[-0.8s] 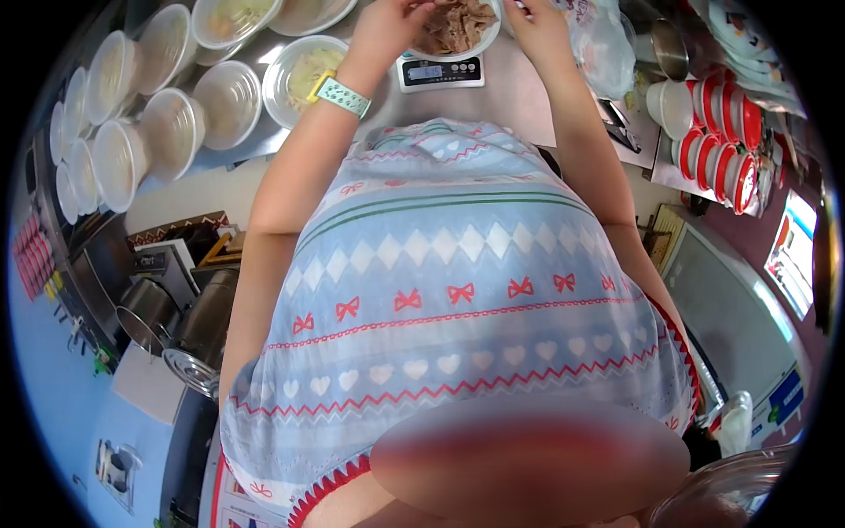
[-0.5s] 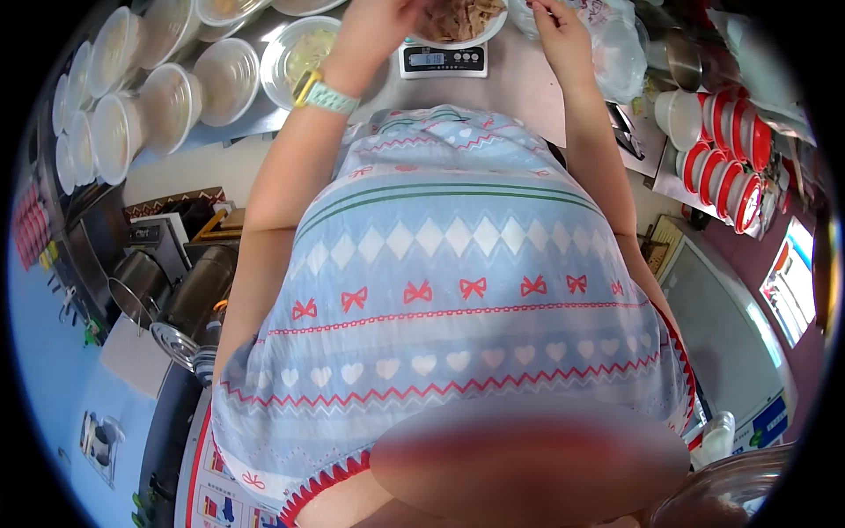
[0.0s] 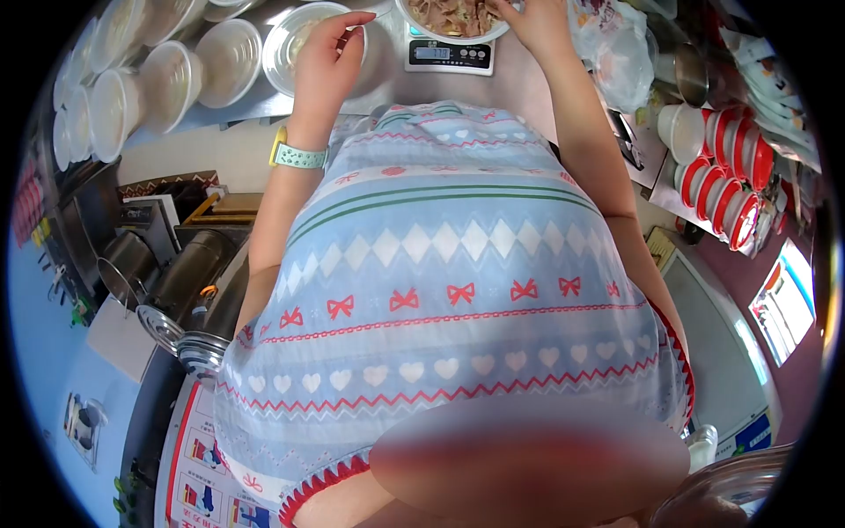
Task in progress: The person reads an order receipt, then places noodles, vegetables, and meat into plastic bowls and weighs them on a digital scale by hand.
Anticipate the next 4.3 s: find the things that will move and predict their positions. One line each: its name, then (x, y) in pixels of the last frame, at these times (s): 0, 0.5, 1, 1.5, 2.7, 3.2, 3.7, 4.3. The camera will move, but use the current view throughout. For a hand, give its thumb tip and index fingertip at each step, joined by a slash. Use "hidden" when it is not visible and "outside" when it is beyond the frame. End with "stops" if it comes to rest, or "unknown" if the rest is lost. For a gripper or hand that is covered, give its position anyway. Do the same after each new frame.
left hand: (361, 30)/(371, 14) (351, 35)/(358, 21) (175, 51)/(184, 34) unknown
right hand: (494, 1)/outside outside (562, 31)/(554, 26) (487, 24)/(487, 11) (493, 45)/(489, 31) (577, 99)/(570, 85) (572, 66)/(564, 53) (508, 32)/(502, 19)

